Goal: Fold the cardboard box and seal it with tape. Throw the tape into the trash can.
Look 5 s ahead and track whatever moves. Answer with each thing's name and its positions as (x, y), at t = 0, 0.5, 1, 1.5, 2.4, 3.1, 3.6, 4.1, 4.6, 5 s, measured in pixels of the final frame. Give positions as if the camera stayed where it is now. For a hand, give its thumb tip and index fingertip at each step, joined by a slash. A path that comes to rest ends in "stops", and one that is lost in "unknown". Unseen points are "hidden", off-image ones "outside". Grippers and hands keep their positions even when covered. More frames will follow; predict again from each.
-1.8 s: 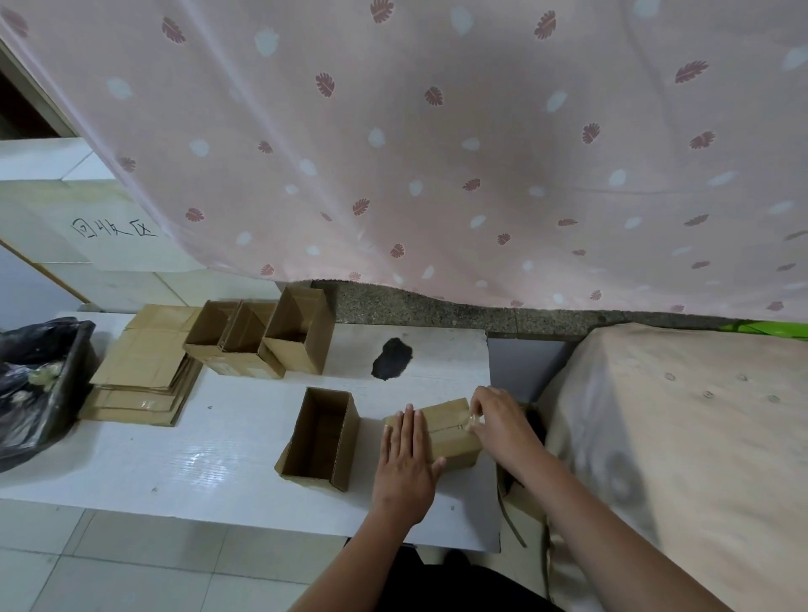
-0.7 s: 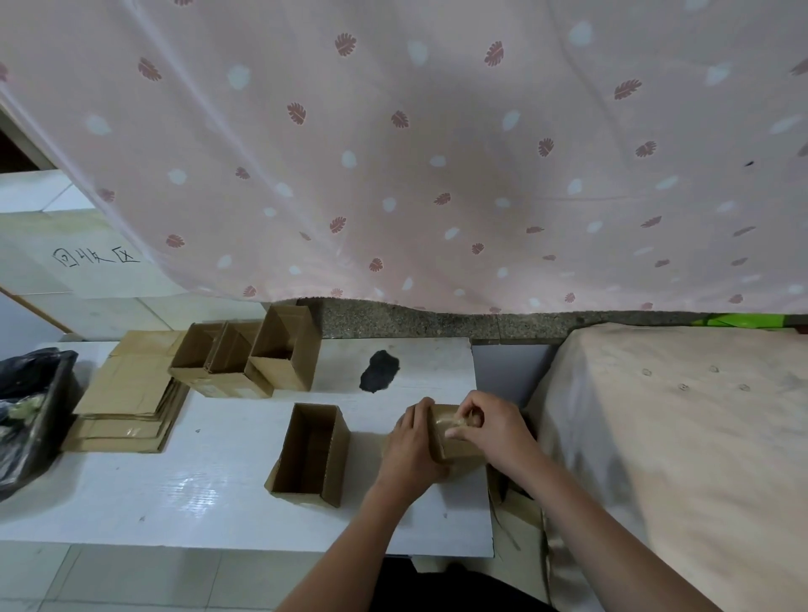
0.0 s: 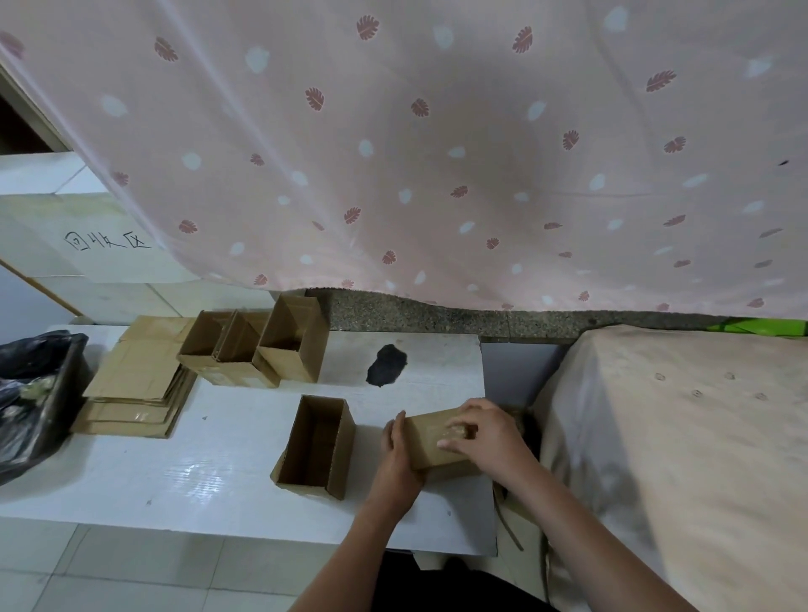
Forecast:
crumpled strip of clear tape: (456, 432) (446, 436) (451, 441) (451, 444) (452, 442) (399, 408) (174, 445) outside outside outside
left hand: (426, 474)/(403, 413) (453, 457)/(419, 413) (451, 453)/(417, 410) (450, 453)/(417, 412) (453, 463)/(415, 419) (359, 419)/(341, 394) (102, 459)/(106, 460) outside outside outside
right hand: (440, 443)/(445, 424) (449, 440)/(440, 428) (451, 443)/(452, 437) (443, 455)/(450, 438) (443, 455)/(460, 437) (391, 410)/(389, 405) (171, 463)/(157, 446) outside outside outside

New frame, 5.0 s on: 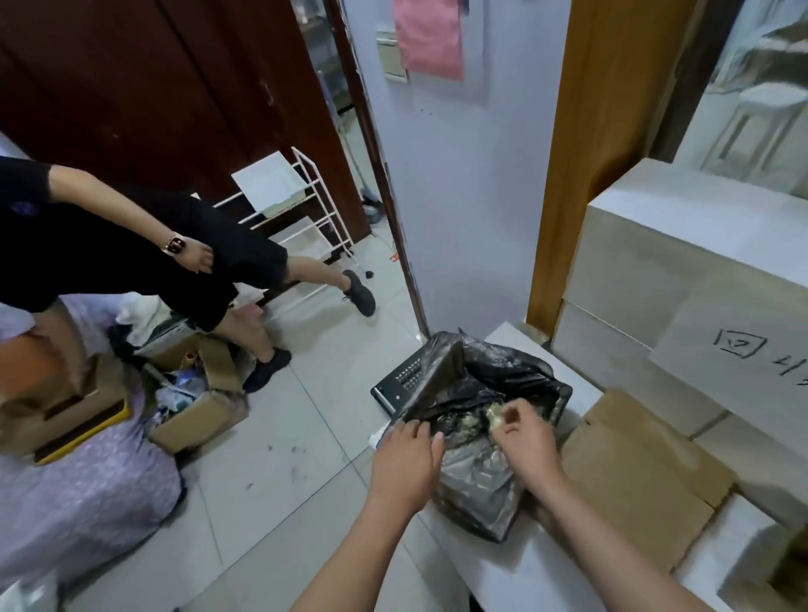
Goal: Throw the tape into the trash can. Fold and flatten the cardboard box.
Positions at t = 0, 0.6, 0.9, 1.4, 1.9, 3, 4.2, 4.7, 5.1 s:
crumpled strip of clear tape: (497, 415) (479, 385) hidden hidden hidden hidden hidden hidden hidden
left hand: (438, 429)/(428, 432) (442, 371)/(435, 379) (435, 361)/(430, 368) (433, 372)/(428, 374) (470, 422)/(463, 412) outside unknown
right hand: (498, 431)/(498, 419) (483, 397)/(478, 392) (478, 402)/(475, 401) (461, 384)/(476, 380) (500, 437)/(530, 429) outside unknown

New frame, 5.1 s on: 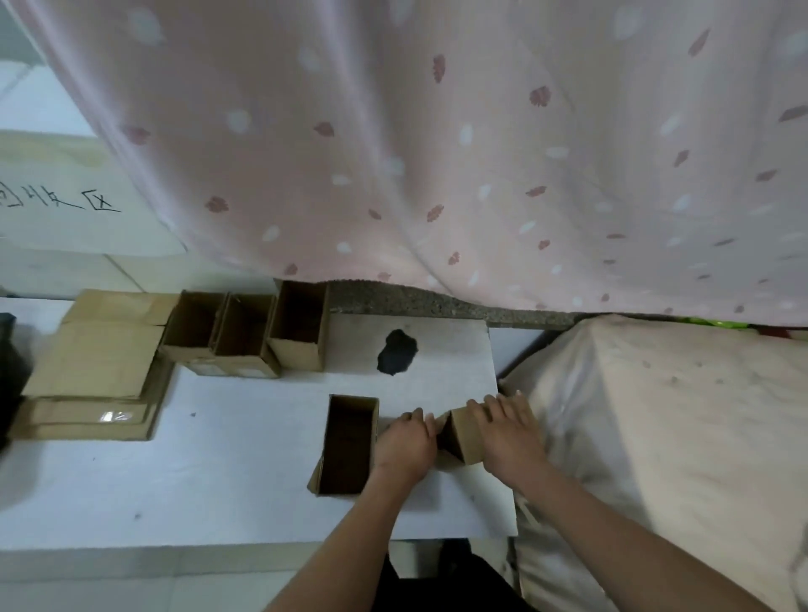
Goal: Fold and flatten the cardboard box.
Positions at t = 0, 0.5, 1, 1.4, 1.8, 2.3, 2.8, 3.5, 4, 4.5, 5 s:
small brown cardboard box: (470, 435) (478, 429) (479, 453) (483, 452) (484, 451) (489, 451) (488, 447) (479, 439) (488, 433) (487, 421) (468, 437)
left hand: (429, 420)/(425, 423) (412, 396)/(413, 396) (413, 423)/(418, 439) (434, 414)/(422, 403) (458, 415)/(447, 427) (471, 450)/(456, 437) (434, 442)/(440, 445) (456, 438)/(436, 434) (430, 407)/(428, 421) (473, 428)/(467, 429) (442, 464)/(441, 431)
right hand: (491, 449)/(472, 394) (487, 452)/(499, 381) (502, 471)/(495, 411) (509, 451)/(504, 449) (499, 432)/(489, 425) (474, 429)/(478, 431) (514, 421)/(523, 446) (479, 430)/(507, 402) (522, 415)/(508, 396) (511, 418)/(517, 421) (483, 455)/(502, 452)

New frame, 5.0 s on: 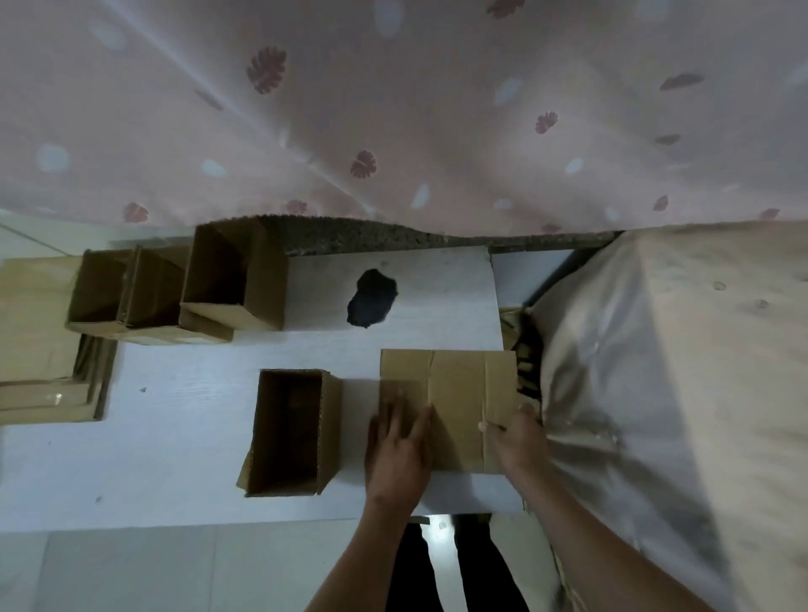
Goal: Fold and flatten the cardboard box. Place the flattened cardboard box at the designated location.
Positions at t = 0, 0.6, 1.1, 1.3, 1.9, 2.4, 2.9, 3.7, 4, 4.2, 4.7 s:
small brown cardboard box: (449, 410) (443, 400) (444, 401) (447, 403) (445, 417) (510, 424) outside outside outside outside outside
left hand: (426, 437)/(425, 397) (433, 398)/(423, 362) (432, 399)/(421, 362) (437, 394)/(421, 359) (450, 419)/(408, 406) (480, 464)/(466, 453) outside outside outside outside outside
right hand: (480, 423)/(506, 417) (453, 393)/(474, 356) (452, 393)/(466, 357) (459, 401)/(491, 357) (492, 403)/(485, 398) (550, 435)/(556, 418) outside/(409, 538) outside/(20, 589) outside outside outside

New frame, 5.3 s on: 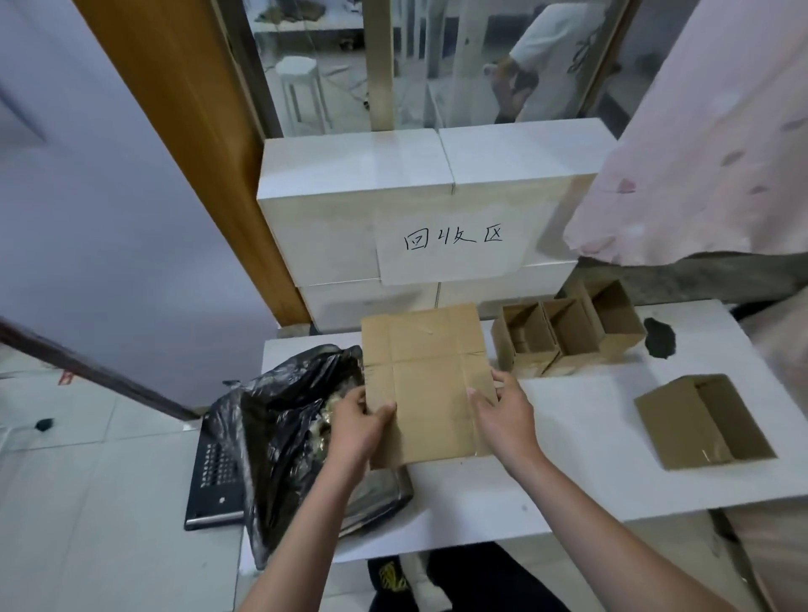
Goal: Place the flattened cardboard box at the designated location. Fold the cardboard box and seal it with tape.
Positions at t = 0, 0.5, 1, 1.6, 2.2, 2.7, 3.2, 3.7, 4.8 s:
small brown cardboard box: (428, 385) (438, 372) (431, 368) stops
left hand: (391, 405)/(384, 389) (412, 388)/(395, 387) (411, 383)/(409, 352) (421, 372)/(415, 340) (426, 362)/(411, 340) (430, 348)/(416, 329) (453, 391)/(434, 380) (518, 457)/(498, 449) (714, 467)/(704, 458)
right hand: (471, 388)/(483, 374) (467, 372)/(486, 363) (458, 363)/(473, 360) (453, 358)/(468, 332) (435, 359)/(442, 334) (441, 348)/(452, 330) (476, 397)/(493, 388) (563, 463)/(578, 461) (801, 487)/(788, 493)

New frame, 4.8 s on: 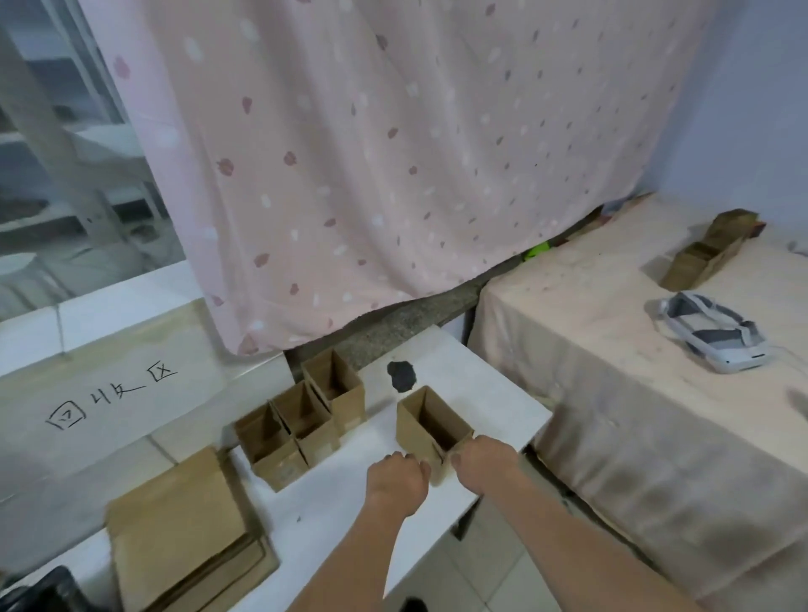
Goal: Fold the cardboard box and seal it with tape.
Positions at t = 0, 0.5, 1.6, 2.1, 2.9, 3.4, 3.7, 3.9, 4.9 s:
small brown cardboard box: (433, 432) (433, 432) (463, 389) (459, 359) (466, 380) (475, 395) (476, 392) (474, 391) (471, 397)
left hand: (412, 471)/(413, 466) (412, 443)/(413, 440) (453, 375)/(461, 382) (454, 327)/(444, 362) (487, 382)/(453, 360) (486, 397)/(457, 370) (497, 376)/(457, 366) (503, 376)/(471, 388) (500, 391)/(461, 382)
right hand: (460, 449)/(466, 457) (451, 412)/(463, 411) (470, 353)/(475, 361) (499, 376)/(471, 350) (490, 372)/(455, 340) (485, 379)/(471, 365) (484, 381)/(476, 370) (483, 380)/(479, 371) (487, 381)/(480, 383)

